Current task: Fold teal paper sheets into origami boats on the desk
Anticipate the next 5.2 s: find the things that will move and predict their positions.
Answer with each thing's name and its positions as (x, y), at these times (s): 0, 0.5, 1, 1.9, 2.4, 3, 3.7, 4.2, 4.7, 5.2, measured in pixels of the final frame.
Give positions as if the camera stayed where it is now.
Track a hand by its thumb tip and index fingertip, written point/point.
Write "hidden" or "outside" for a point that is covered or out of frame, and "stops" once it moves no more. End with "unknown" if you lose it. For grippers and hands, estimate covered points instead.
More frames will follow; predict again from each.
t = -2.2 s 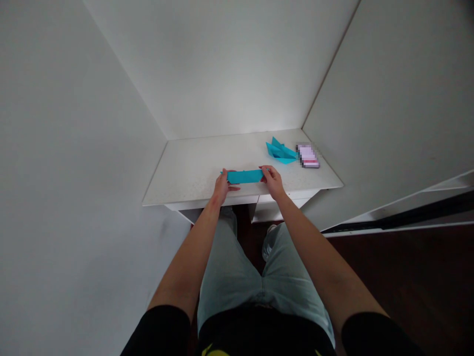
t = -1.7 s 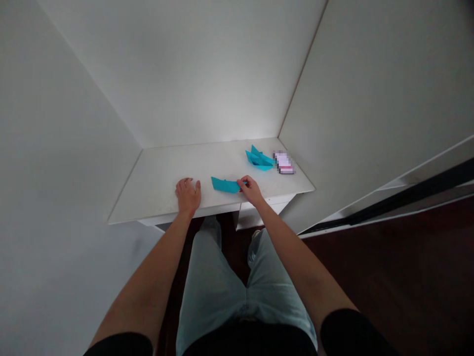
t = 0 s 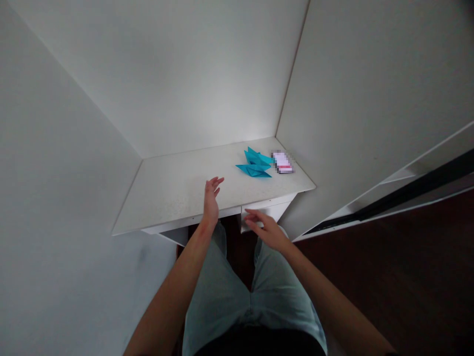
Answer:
teal origami paper: (253, 171) (253, 170) (222, 163) (218, 153) (212, 150) (213, 148) (212, 150) (212, 154) (216, 155) (217, 158)
left hand: (209, 181)/(220, 179) (212, 190)/(207, 182) (207, 152)/(216, 157) (213, 154)/(209, 157) (215, 160)/(211, 160) (213, 156)/(211, 156) (212, 157)/(213, 157) (212, 156)/(203, 146) (218, 161)/(214, 148) (221, 165)/(217, 151)
right hand: (249, 219)/(244, 210) (262, 171)/(264, 173) (230, 156)/(231, 155) (225, 148)/(226, 152) (214, 156)/(219, 153) (215, 155)/(219, 154) (216, 154)/(214, 147) (213, 154)/(213, 153) (215, 152)/(215, 156) (217, 151)/(217, 156)

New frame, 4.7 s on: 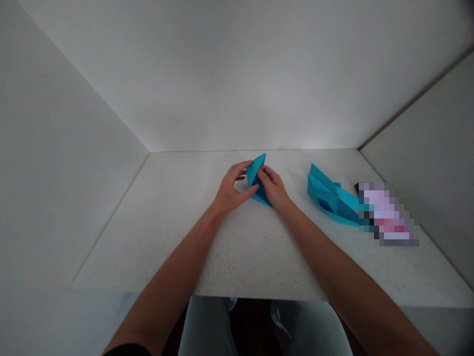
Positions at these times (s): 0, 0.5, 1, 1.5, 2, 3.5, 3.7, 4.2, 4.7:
teal origami paper: (257, 179) (257, 183) (251, 173) (251, 169) (250, 169) (257, 175) (253, 176) (253, 170) (249, 170)
left hand: (257, 187)/(254, 163) (261, 193)/(258, 167) (245, 173)/(240, 163) (235, 176)/(239, 161) (244, 175)/(247, 161) (260, 189)/(251, 162) (257, 187)/(249, 160) (248, 179)/(247, 162) (243, 179)/(242, 161)
right hand: (256, 170)/(252, 173) (259, 167)/(255, 173) (262, 167)/(261, 178) (258, 174)/(254, 168) (255, 177)/(251, 176) (263, 167)/(265, 172) (263, 168)/(264, 171) (262, 169)/(261, 171) (263, 171)/(267, 179)

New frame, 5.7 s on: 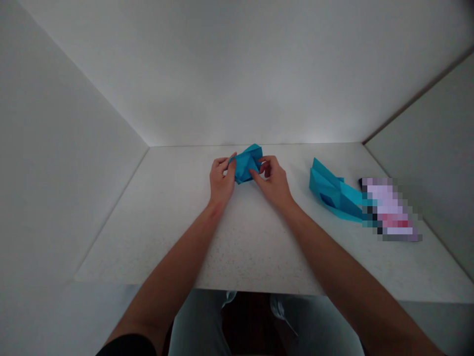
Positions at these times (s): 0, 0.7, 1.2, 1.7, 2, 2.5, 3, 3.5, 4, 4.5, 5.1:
teal origami paper: (247, 164) (253, 164) (251, 165) (247, 161) (246, 164) (249, 167) (259, 176) (262, 174) (258, 164) (250, 166) (246, 164)
left hand: (234, 158)/(238, 155) (239, 167)/(238, 163) (237, 165)/(234, 167) (231, 157)/(227, 165) (231, 157)/(228, 160) (240, 166)/(238, 162) (251, 170)/(252, 168) (251, 177)/(260, 161) (244, 164)/(249, 158) (227, 159)/(229, 159) (231, 158)/(232, 169)
right hand: (250, 170)/(258, 163) (253, 172)/(256, 172) (250, 174)/(257, 175) (259, 168)/(261, 168) (257, 169)/(259, 170) (265, 167)/(265, 162) (255, 164)/(262, 165) (263, 161)/(266, 160) (275, 159)/(277, 166) (282, 155)/(282, 163) (278, 150)/(281, 153)

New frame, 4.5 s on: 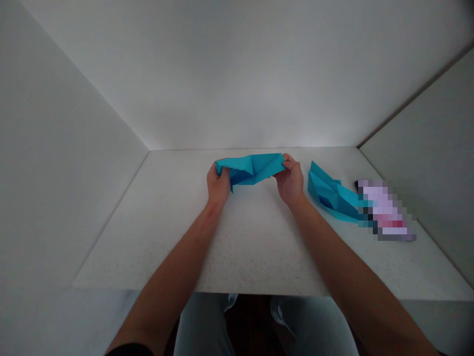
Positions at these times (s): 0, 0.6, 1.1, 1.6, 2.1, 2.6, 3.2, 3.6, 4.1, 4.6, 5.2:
teal origami paper: (250, 169) (247, 167) (247, 162) (251, 165) (249, 158) (251, 157) (253, 165) (252, 200) (250, 236) stops
left hand: (228, 162)/(229, 162) (232, 162)/(232, 172) (233, 164)/(231, 169) (228, 161)/(226, 165) (225, 157)/(224, 164) (213, 155)/(214, 164) (205, 155)/(211, 162) (201, 189)/(209, 194) (264, 242)/(257, 213) (256, 243)/(255, 216) (245, 222)/(238, 199)
right hand: (281, 158)/(282, 167) (278, 154)/(280, 157) (257, 167)/(272, 159) (262, 165)/(264, 161) (273, 156)/(269, 158) (286, 153)/(281, 153) (295, 157)/(289, 166) (292, 201)/(293, 192) (287, 243)/(284, 221) (248, 234)/(253, 214) (254, 234)/(263, 208)

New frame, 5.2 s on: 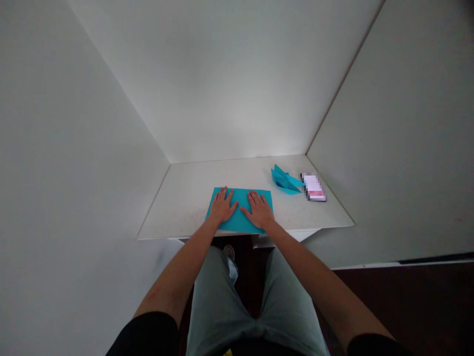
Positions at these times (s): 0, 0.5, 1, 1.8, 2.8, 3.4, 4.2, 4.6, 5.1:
teal origami paper: (240, 210) (240, 208) (241, 208) (210, 223) (175, 212) (173, 214) (176, 207) stops
teal origami paper: (285, 183) (285, 183) (285, 183) (285, 183) (285, 183) (286, 184) (249, 212) stops
left hand: (236, 202)/(231, 190) (240, 208)/(238, 195) (226, 212)/(222, 199) (215, 212)/(207, 200) (193, 207)/(180, 204) (193, 209)/(180, 203) (237, 213)/(230, 197) (234, 212)/(236, 209) (241, 213)/(241, 206)
right hand: (241, 206)/(247, 194) (243, 205)/(245, 192) (259, 216)/(257, 202) unknown

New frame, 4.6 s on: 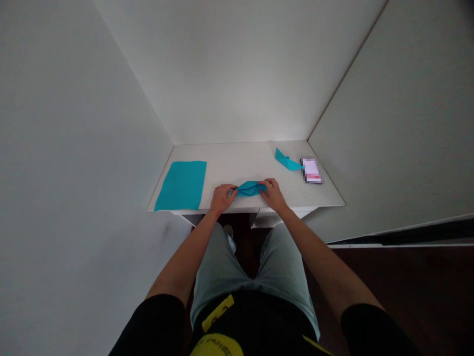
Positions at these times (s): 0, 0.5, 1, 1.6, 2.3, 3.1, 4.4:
teal origami paper: (250, 188) (252, 188) (254, 188) (257, 186) (263, 192) (253, 186) (254, 201)
left hand: (236, 191)/(237, 188) (242, 192)/(243, 186) (247, 193)/(251, 187) (252, 188)/(248, 189) (259, 184)/(259, 184) (237, 195)/(244, 193) (258, 186)/(260, 184)
right hand: (261, 190)/(257, 184) (263, 188)/(260, 184) (261, 188)/(260, 187) (269, 181)/(270, 181) (274, 179)/(276, 180) (273, 180)/(273, 182) (265, 188)/(267, 177)

